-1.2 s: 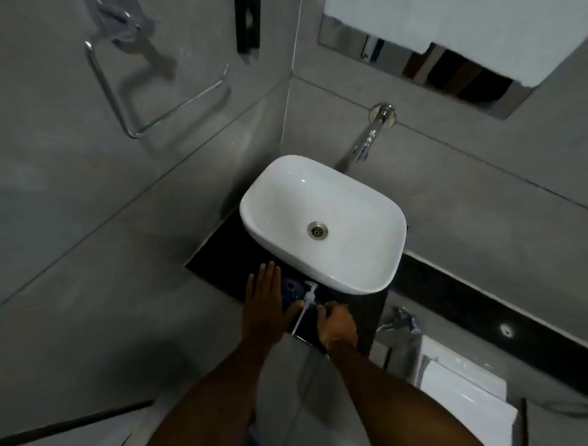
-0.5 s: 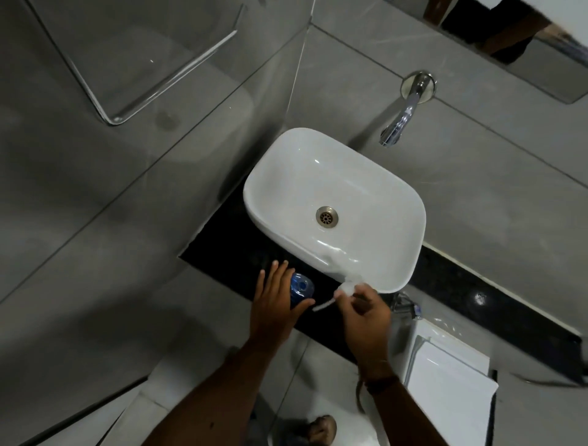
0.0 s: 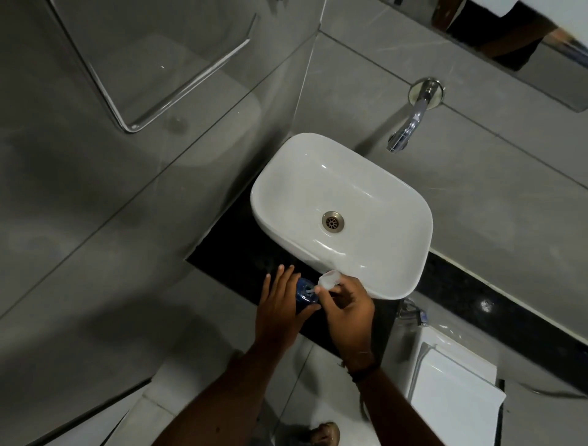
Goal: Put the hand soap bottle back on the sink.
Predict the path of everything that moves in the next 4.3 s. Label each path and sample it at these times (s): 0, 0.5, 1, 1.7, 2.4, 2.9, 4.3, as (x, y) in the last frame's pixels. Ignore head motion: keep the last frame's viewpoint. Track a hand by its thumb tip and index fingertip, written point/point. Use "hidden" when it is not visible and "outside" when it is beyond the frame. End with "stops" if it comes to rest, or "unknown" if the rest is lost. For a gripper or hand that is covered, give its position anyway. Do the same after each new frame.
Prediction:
blue hand soap bottle: (306, 292) (304, 290) (307, 292) (305, 288) (307, 291) (307, 289) (234, 241)
white soap pump with tube: (328, 281) (313, 287) (313, 288) (311, 290) (310, 288) (311, 288) (238, 232)
left hand: (318, 300)/(296, 275) (307, 297)/(296, 276) (313, 300)/(296, 276) (307, 292)/(297, 278) (308, 302)/(298, 279) (306, 297)/(296, 277) (245, 248)/(225, 221)
right hand: (318, 288)/(322, 275) (301, 300)/(316, 299) (295, 312)/(314, 289) (299, 294)/(309, 291) (293, 298)/(322, 292) (300, 294)/(317, 287) (246, 242)/(246, 241)

